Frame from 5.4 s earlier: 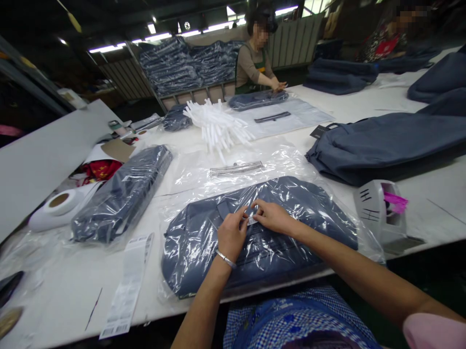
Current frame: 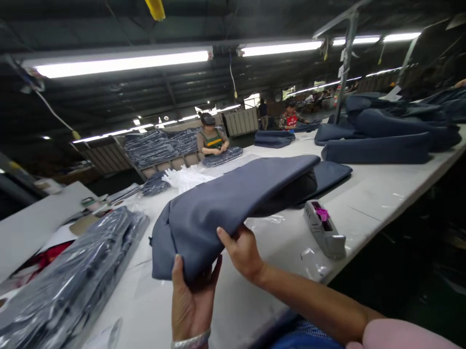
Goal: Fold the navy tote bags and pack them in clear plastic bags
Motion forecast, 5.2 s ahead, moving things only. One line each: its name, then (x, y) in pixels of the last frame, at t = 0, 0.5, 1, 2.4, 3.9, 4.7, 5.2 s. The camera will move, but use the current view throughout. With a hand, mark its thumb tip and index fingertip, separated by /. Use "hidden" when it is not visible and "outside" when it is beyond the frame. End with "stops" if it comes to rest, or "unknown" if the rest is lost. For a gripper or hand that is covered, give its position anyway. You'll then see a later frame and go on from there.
navy tote bag with hang tag: (233, 204) (246, 290) (262, 290) stops
left hand: (182, 251)/(186, 242) outside outside (202, 288)/(194, 279) (199, 255)/(189, 250) (206, 260)/(196, 250) (231, 281)/(223, 261)
right hand: (217, 228)/(219, 219) outside (243, 313)/(230, 298) (228, 261)/(222, 260) (200, 230)/(194, 229) (201, 220)/(196, 219) (199, 222)/(194, 222)

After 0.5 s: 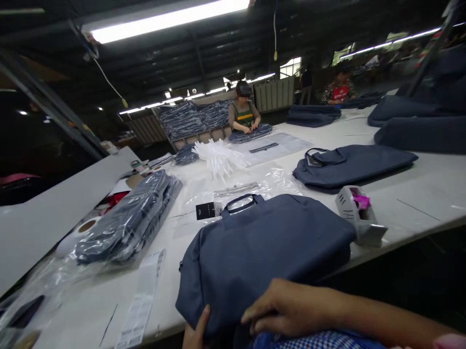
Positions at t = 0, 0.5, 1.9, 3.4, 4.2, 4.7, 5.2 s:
navy tote bag with hang tag: (262, 254) (277, 258) stops
left hand: (213, 322)/(202, 307) (181, 295)/(179, 295) (226, 243)/(219, 235) (224, 217)/(216, 212) (229, 223)/(221, 214) (251, 244)/(245, 227) (233, 252)/(238, 242)
right hand: (260, 332)/(241, 329) (261, 268)/(249, 255) (251, 226)/(245, 225) (226, 198)/(220, 196) (228, 189)/(223, 187) (226, 190)/(222, 189) (246, 216)/(241, 215)

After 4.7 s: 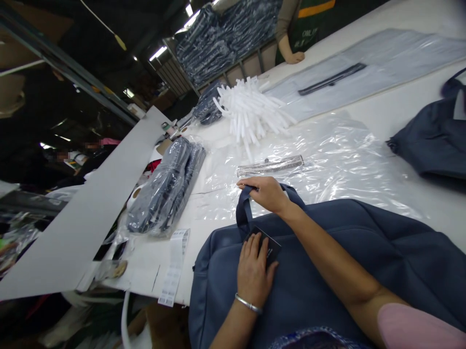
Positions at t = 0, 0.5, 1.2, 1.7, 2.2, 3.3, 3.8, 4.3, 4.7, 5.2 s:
navy tote bag with hang tag: (320, 276) (320, 276) (320, 276) (320, 276) (300, 275) (316, 235) (188, 235) (274, 251) (286, 261) (290, 270)
left hand: (276, 263)/(270, 238) (250, 266)/(258, 253) (237, 272)/(239, 259) (257, 269)/(246, 247) (257, 269)/(247, 247) (249, 263)/(245, 243) unknown
right hand: (242, 187)/(236, 185) (267, 253)/(260, 245) (271, 321)/(268, 293) outside outside outside/(315, 342) outside (268, 335)/(244, 315) outside/(257, 344) (270, 193)/(271, 178)

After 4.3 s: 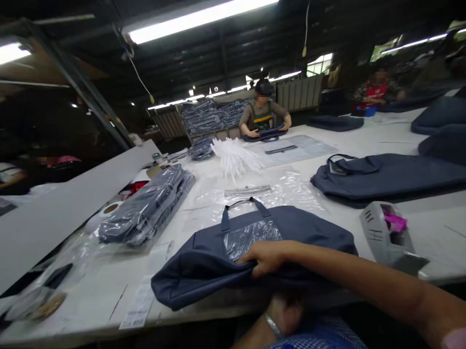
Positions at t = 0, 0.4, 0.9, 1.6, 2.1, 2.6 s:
navy tote bag with hang tag: (255, 252) (264, 262) (268, 268) stops
left hand: (304, 281)/(298, 272) (259, 267)/(263, 257) (259, 280)/(262, 261) (262, 261)/(264, 243) (237, 212)/(240, 210) (248, 207)/(246, 210)
right hand: (257, 278)/(238, 273) (267, 321)/(248, 297) (254, 195)/(254, 189) (269, 242)/(262, 241) (245, 237)/(247, 243) (246, 234)/(246, 240)

